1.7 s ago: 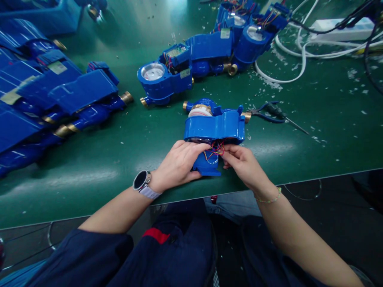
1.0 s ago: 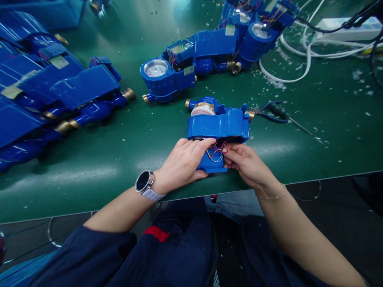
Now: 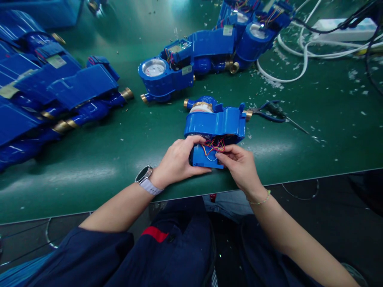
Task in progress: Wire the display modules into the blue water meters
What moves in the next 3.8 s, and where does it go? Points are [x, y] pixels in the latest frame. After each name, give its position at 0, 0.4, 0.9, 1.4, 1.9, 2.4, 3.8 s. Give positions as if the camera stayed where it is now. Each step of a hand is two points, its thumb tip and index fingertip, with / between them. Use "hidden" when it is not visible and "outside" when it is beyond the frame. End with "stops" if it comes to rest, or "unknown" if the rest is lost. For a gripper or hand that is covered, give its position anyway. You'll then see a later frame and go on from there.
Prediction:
blue display module with coloured wires: [206, 158] [208, 158] [207, 159] [207, 160] [208, 163] [213, 164] [218, 165]
left hand: [210, 170]/[206, 143] [208, 168]/[209, 144] [203, 164]/[207, 144] [207, 166]/[208, 140] [210, 171]/[210, 144] [210, 162]/[209, 153] [217, 155]/[213, 156]
right hand: [215, 154]/[218, 153] [216, 151]/[217, 151] [217, 150]/[218, 153] [212, 157]/[214, 161] [219, 147]/[215, 150] [214, 171]/[214, 168] [216, 178]/[219, 176]

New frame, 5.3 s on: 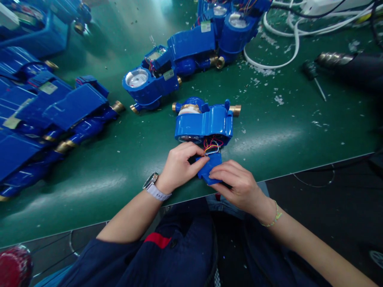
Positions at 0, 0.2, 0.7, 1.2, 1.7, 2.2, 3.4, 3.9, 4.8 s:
left hand: [209, 158]/[204, 158] [205, 154]/[202, 158] [204, 150]/[200, 155] [205, 166]/[202, 162] [202, 160]/[202, 159] [202, 158]/[202, 157] [199, 160]/[202, 153] [198, 160]/[200, 156] [204, 156]/[199, 153]
right hand: [211, 182]/[209, 181] [210, 182]/[209, 181] [211, 182]/[209, 181] [209, 188]/[208, 178] [212, 166]/[213, 154] [214, 167]/[211, 166] [205, 158]/[203, 154] [205, 158]/[210, 158] [207, 160]/[204, 155]

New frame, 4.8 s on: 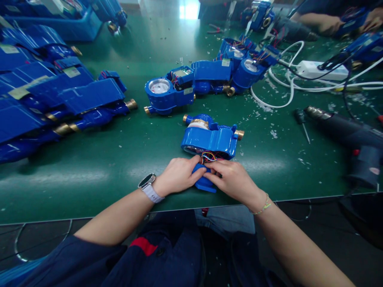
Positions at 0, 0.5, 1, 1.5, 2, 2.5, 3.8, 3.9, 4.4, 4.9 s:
left hand: [204, 168]/[199, 164] [200, 170]/[200, 164] [201, 174]/[203, 168] stops
right hand: [206, 173]/[204, 168] [207, 169]/[205, 169] [210, 164]/[208, 167] [204, 168]/[206, 171] [229, 184]/[225, 185] [208, 169]/[208, 172] [209, 181]/[205, 179] [207, 181]/[204, 179] [208, 180]/[210, 182] [222, 185]/[222, 188]

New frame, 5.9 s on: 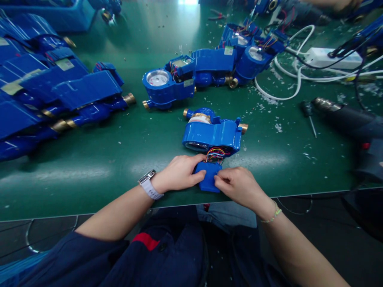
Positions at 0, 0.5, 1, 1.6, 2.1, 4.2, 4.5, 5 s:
left hand: [205, 172]/[206, 165] [203, 170]/[204, 166] [204, 171]/[207, 165] [204, 171]/[205, 167] [201, 170]/[206, 164] [212, 161]/[208, 170] [212, 161]/[209, 170] [205, 159]/[214, 156]
right hand: [217, 177]/[227, 188] [222, 176]/[225, 185] [211, 172]/[218, 171] [215, 175]/[218, 178] [257, 157]/[260, 160] [227, 176]/[221, 173] [225, 176]/[220, 175] [229, 175]/[223, 174]

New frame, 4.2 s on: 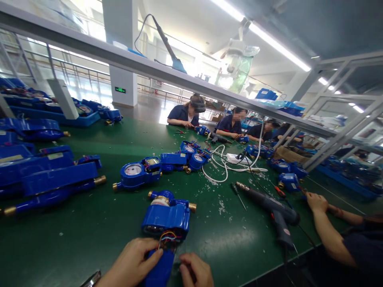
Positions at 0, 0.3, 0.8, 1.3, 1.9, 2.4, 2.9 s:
blue display module with coloured wires: [162, 267] [162, 269] [161, 270] [163, 272] [163, 273] [163, 275] [161, 277]
left hand: [166, 247]/[163, 260] [166, 246]/[164, 261] [161, 244]/[170, 239] [161, 252]/[165, 242] [161, 263]/[165, 240] [159, 264]/[161, 252] [160, 263]/[158, 256]
right hand: [182, 266]/[177, 264] [180, 267]/[176, 267] [183, 264]/[177, 263] [178, 264]/[173, 253] [167, 251]/[163, 256] [169, 255]/[169, 262] [172, 252]/[171, 263]

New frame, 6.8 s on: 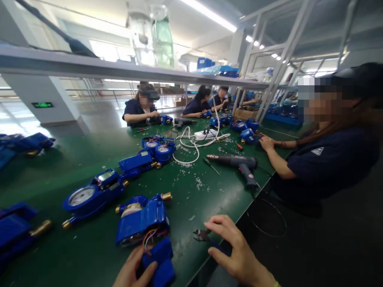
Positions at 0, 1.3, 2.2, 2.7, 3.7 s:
blue-handled cutting pliers: [209, 239] [177, 247] [173, 243] [176, 237] [177, 237]
left hand: [156, 258]/[156, 244] [154, 260]/[158, 253] stops
right hand: [212, 246]/[206, 226] [176, 248]/[173, 235] [172, 245]/[167, 234] [175, 245]/[172, 232] [177, 241]/[174, 227]

